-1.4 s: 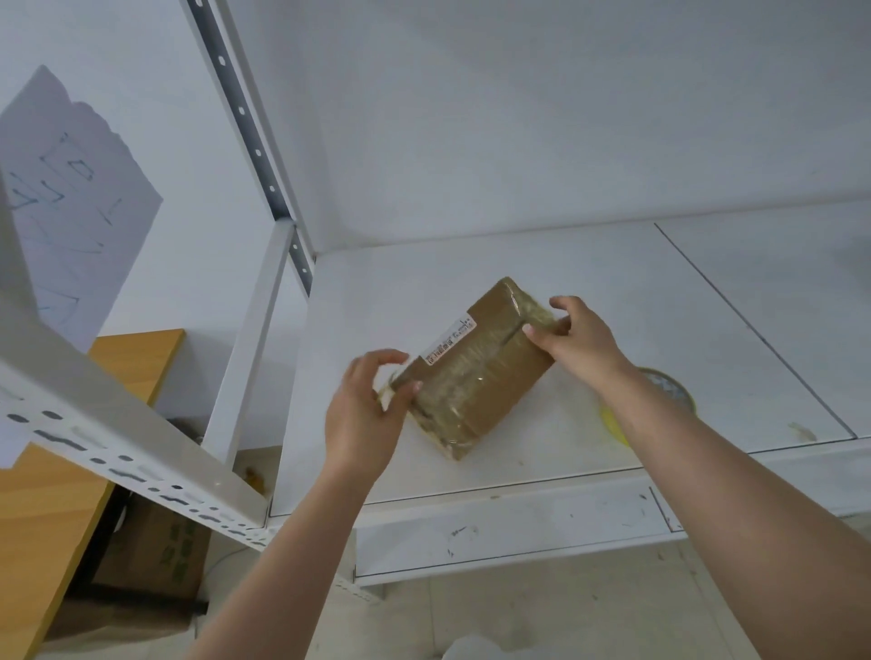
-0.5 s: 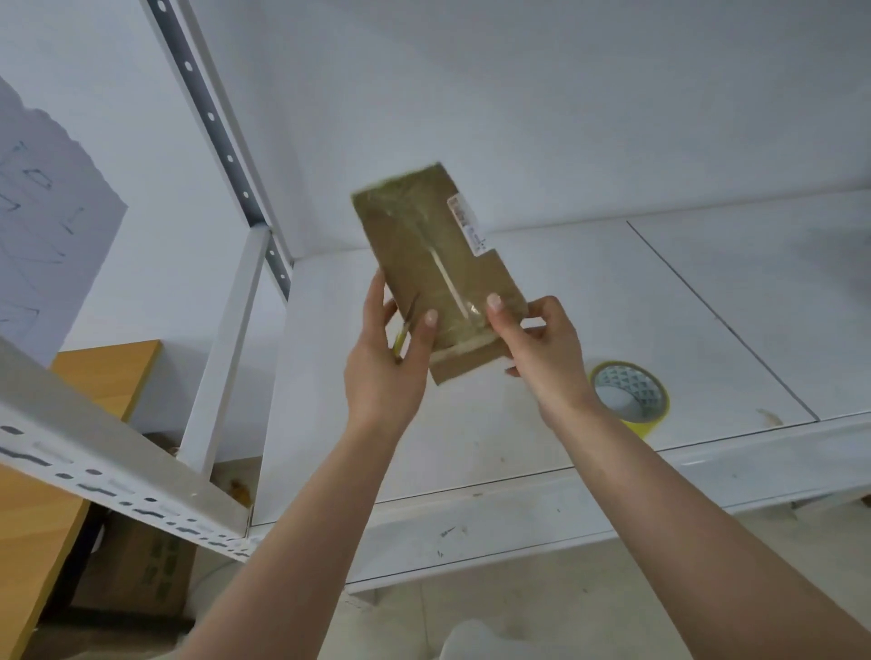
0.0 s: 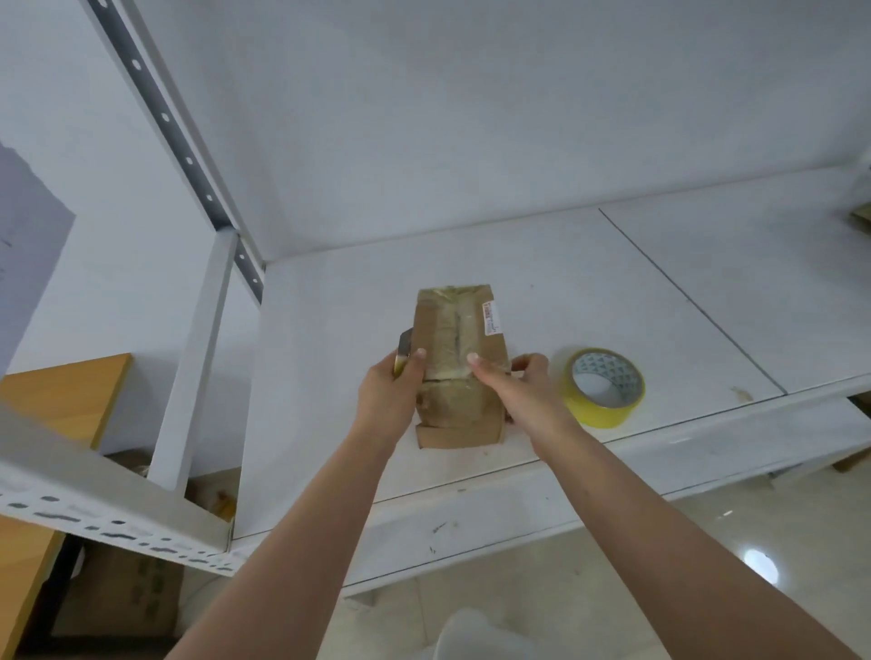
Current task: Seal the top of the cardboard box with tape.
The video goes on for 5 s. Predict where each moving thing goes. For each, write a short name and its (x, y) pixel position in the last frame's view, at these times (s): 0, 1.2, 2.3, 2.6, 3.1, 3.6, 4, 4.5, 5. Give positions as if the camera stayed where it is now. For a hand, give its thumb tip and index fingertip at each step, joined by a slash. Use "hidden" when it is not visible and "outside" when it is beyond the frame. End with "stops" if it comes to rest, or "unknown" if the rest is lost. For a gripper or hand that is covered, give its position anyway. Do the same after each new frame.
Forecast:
small brown cardboard box: (459, 365) (483, 351) stops
yellow tape roll: (603, 386) (551, 328) (592, 404) (585, 412) (576, 424) (584, 425) (588, 426) (629, 426) (633, 440)
yellow utility knife: (401, 354) (494, 296) (351, 354) (361, 370) (405, 409) (375, 403) (517, 355) (528, 375) (534, 377)
left hand: (417, 351)/(424, 377) (562, 315)/(524, 279) (378, 343)/(384, 372) (385, 362)/(397, 385) (413, 405)/(414, 441) (409, 401)/(387, 423) (528, 344)/(520, 385) (529, 365)/(516, 405) (540, 367)/(512, 399)
right hand: (467, 352)/(502, 363) (533, 331)/(531, 333) (523, 353)/(549, 365) (519, 365)/(544, 378) (519, 380)/(542, 389) (526, 383)/(553, 396) (529, 384)/(554, 395) (561, 383)/(574, 387) (574, 384)/(590, 393)

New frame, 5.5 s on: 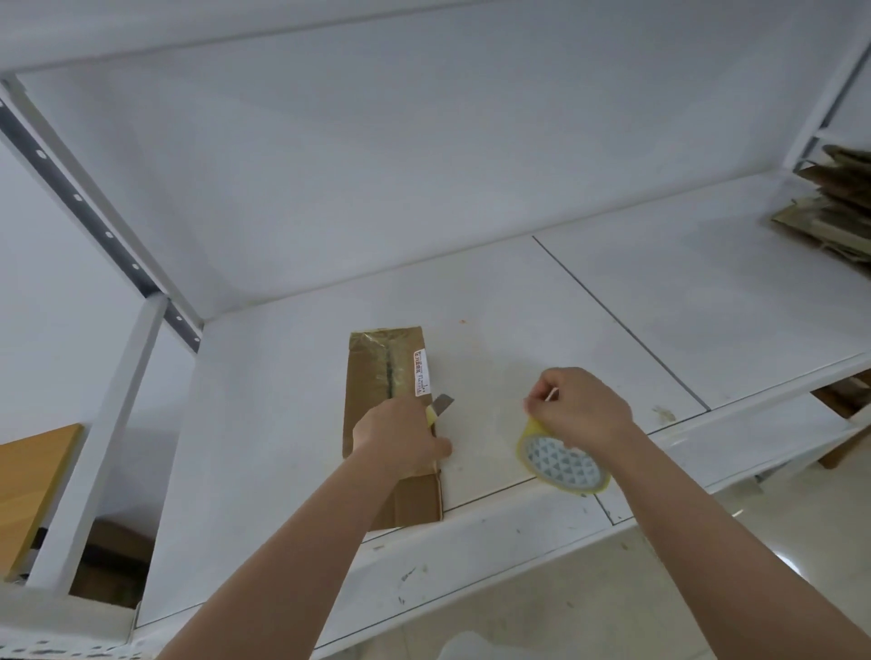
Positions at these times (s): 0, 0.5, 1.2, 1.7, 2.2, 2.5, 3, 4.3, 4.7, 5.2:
small brown cardboard box: (386, 395) (386, 395) (386, 395) (386, 395) (383, 421) (383, 424) (378, 424) (339, 432) (343, 419) (332, 422)
yellow tape roll: (562, 459) (538, 435) (479, 390) (486, 414) (349, 466) stops
yellow utility knife: (434, 411) (446, 375) (416, 392) (262, 447) (343, 443) (332, 458) (307, 447) (266, 415) (263, 408) (242, 420)
left hand: (447, 440)/(437, 415) (503, 383)/(476, 400) (454, 399)/(463, 412) (279, 448)/(306, 454) (373, 439)/(374, 417) (371, 460)/(373, 424) (350, 451)/(343, 402) (304, 390)/(302, 355) (283, 390)/(302, 360) (262, 399)/(280, 377)
right hand: (526, 395)/(535, 407) (499, 378)/(515, 393) (514, 365)/(509, 352) (502, 429)/(512, 402) (391, 435)/(389, 412) (398, 455)/(390, 422) (406, 437)/(392, 406) (370, 415)/(358, 382) (360, 388)/(394, 347) (383, 359)/(385, 371)

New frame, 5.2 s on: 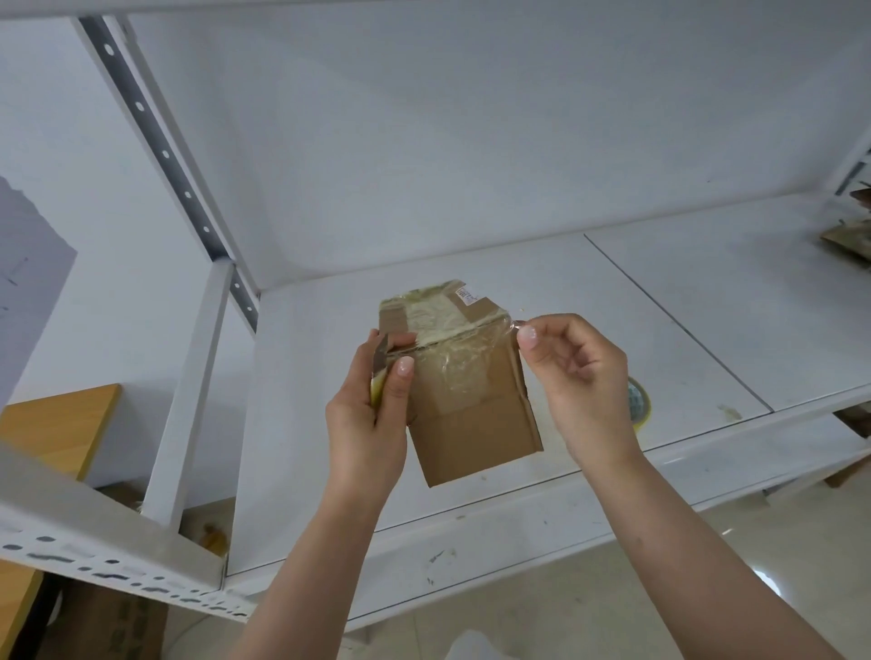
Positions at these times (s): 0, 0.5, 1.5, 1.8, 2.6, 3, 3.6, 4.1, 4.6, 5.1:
small brown cardboard box: (460, 385) (463, 387) (430, 406) (436, 401) (468, 408) (467, 410) (405, 375) (320, 293) (308, 291) (306, 290)
yellow utility knife: (378, 376) (380, 373) (332, 373) (329, 361) (348, 405) (430, 458) (369, 426) (280, 324) (274, 334) (364, 299)
left hand: (403, 357)/(411, 338) (406, 354)/(408, 331) (363, 358)/(378, 356) (359, 343)/(380, 350) (369, 393)/(368, 410) (467, 448)/(448, 493) (365, 411)/(362, 431) (276, 318)/(276, 339) (270, 319)/(269, 343) (350, 299)/(347, 308)
right hand: (520, 328)/(519, 340) (511, 331)/(500, 299) (477, 425)/(470, 328) (453, 455)/(480, 307) (476, 367)/(511, 346) (511, 403)/(512, 407) (430, 358)/(453, 346) (350, 312)/(360, 300) (338, 330)/(343, 311) (422, 314)/(420, 298)

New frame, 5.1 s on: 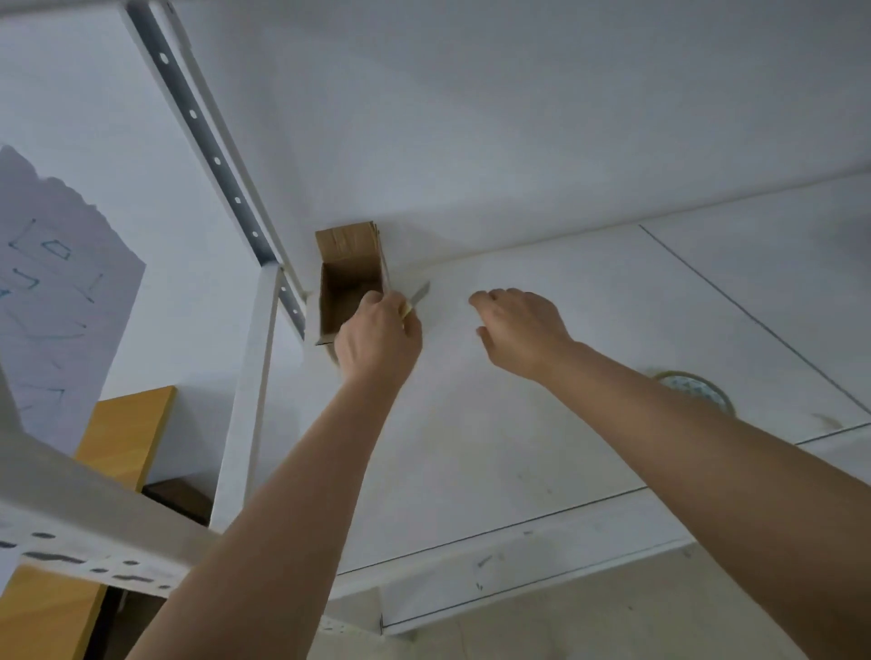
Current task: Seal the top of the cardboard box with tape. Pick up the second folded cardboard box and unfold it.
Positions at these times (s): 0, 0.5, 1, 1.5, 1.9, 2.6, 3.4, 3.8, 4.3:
yellow utility knife: (412, 301) (507, 431) (458, 443) stops
left hand: (406, 304)/(402, 312) (505, 436)/(496, 423) (698, 365)/(681, 335) outside outside outside outside outside outside
right hand: (481, 318)/(477, 301) (612, 429)/(609, 406) (782, 404)/(756, 376) outside outside outside outside outside outside

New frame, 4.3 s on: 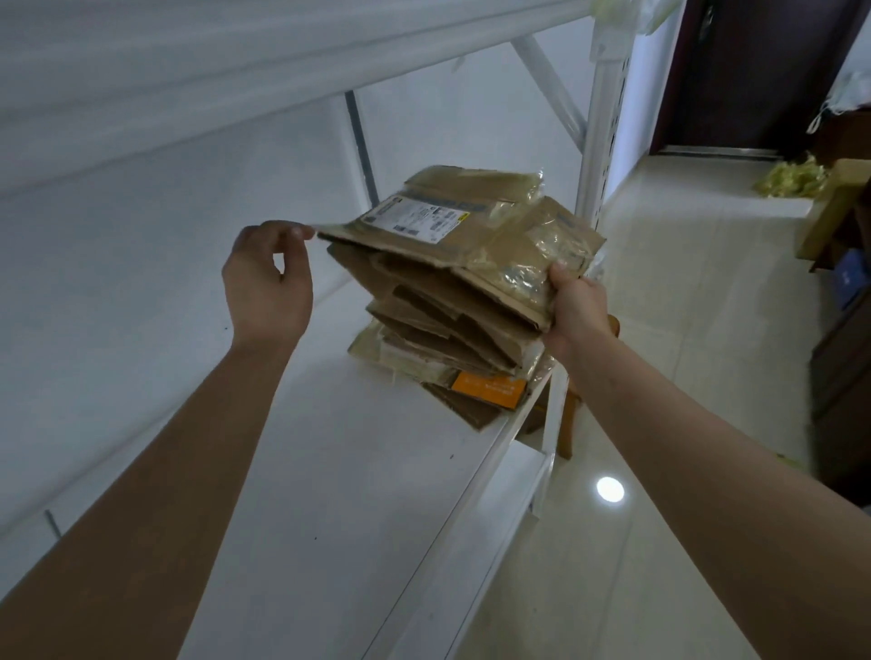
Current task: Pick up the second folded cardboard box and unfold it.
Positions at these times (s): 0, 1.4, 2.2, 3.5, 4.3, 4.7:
larger Badigo cardboard box with shipping label: (463, 242) (368, 255) (277, 353) outside outside outside
left hand: (283, 233)/(304, 232) (352, 287)/(369, 263) (252, 431)/(285, 373) unknown
right hand: (546, 266)/(538, 265) (466, 355)/(457, 332) (427, 286)/(417, 302) outside outside unknown

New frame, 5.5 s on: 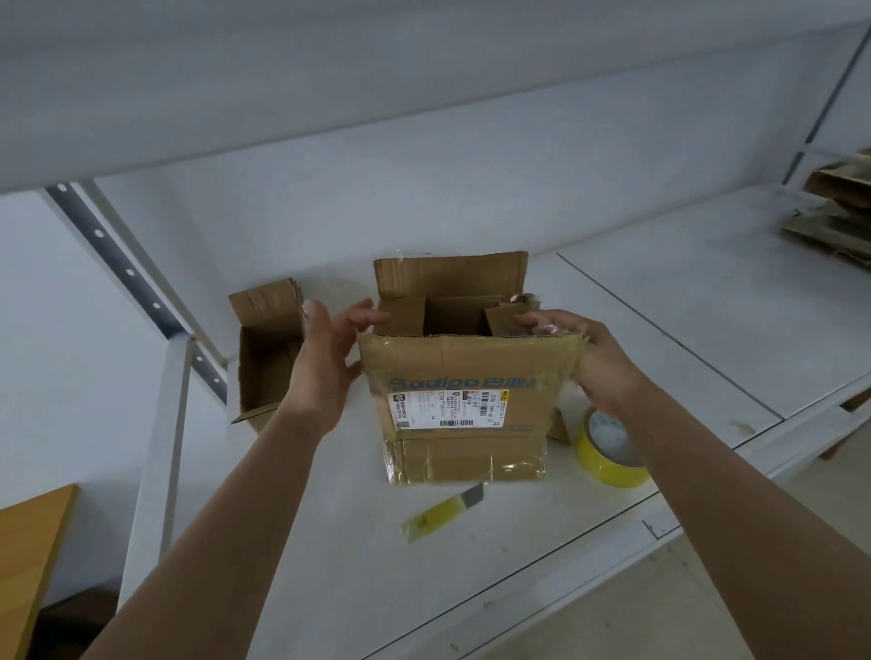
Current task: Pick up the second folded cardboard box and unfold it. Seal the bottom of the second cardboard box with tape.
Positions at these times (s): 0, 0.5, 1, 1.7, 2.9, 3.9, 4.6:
yellow tape roll: (614, 448) (614, 448) (614, 448) (614, 438) (423, 297) (451, 311) (452, 305)
larger Badigo cardboard box with shipping label: (465, 374) (468, 371) (457, 380) (457, 383) stops
left hand: (329, 292)/(388, 322) (412, 310)/(383, 253) (397, 316)/(403, 309) (401, 324)/(399, 312) (357, 276)/(384, 274) (370, 331)/(389, 344) (441, 346)/(405, 262)
right hand: (529, 335)/(519, 320) (582, 286)/(522, 304) (565, 337)/(563, 342) (622, 466)/(621, 452) (423, 285)/(432, 303) (407, 262)/(446, 285) (401, 250)/(437, 281)

